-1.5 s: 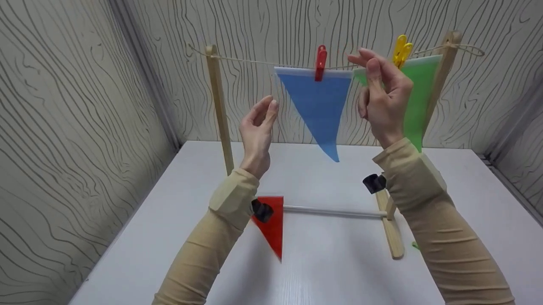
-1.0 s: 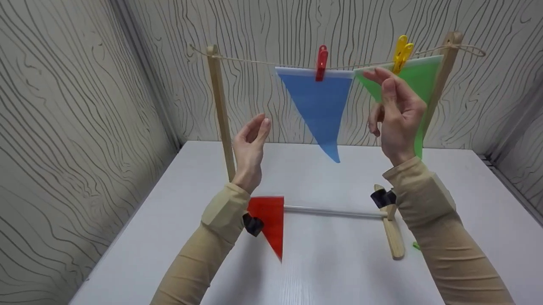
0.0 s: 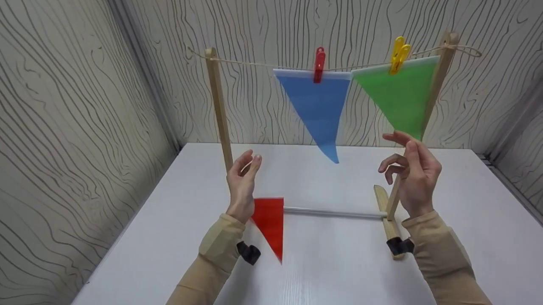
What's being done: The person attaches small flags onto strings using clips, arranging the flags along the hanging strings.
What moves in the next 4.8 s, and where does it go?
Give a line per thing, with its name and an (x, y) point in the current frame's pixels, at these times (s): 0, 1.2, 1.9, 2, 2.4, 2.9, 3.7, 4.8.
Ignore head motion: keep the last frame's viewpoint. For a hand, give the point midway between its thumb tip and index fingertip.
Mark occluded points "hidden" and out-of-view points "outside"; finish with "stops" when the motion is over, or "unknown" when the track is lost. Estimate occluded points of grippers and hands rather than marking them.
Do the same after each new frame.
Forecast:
left hand: (263, 163) (257, 196) (256, 213) (257, 215) (259, 217) stops
right hand: (406, 146) (430, 192) (442, 209) (444, 215) (444, 235) (442, 239) (437, 249) (438, 256)

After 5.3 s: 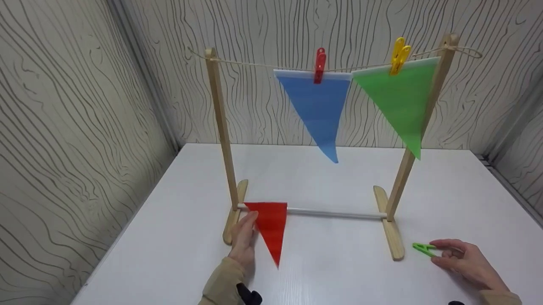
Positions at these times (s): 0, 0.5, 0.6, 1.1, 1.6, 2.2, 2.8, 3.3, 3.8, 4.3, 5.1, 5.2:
red triangular flag: (271, 224) (269, 225) (269, 226) (268, 224) (266, 224) (266, 208) (265, 196) (265, 191) (262, 178) (257, 171) (248, 157) (248, 153)
green clothespin: (424, 248) (425, 246) (425, 246) (428, 236) (432, 227) (429, 212) (425, 197) (420, 190) (409, 177) (383, 160) (353, 130) (349, 125)
left hand: (260, 220) (260, 219) (260, 219) (260, 215) (259, 210) (257, 200) (252, 187) (252, 176) (251, 166) (242, 154) (231, 138) (230, 136)
right hand: (437, 257) (437, 253) (438, 252) (437, 243) (442, 231) (443, 217) (441, 206) (436, 197) (426, 183) (400, 165) (373, 135) (368, 130)

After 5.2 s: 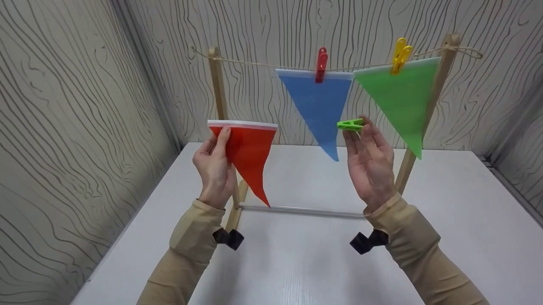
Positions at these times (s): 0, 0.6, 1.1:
red triangular flag: (249, 152) (245, 131) hidden
green clothespin: (350, 125) (326, 103) hidden
left hand: (232, 134) (230, 122) unknown
right hand: (369, 129) (343, 106) unknown

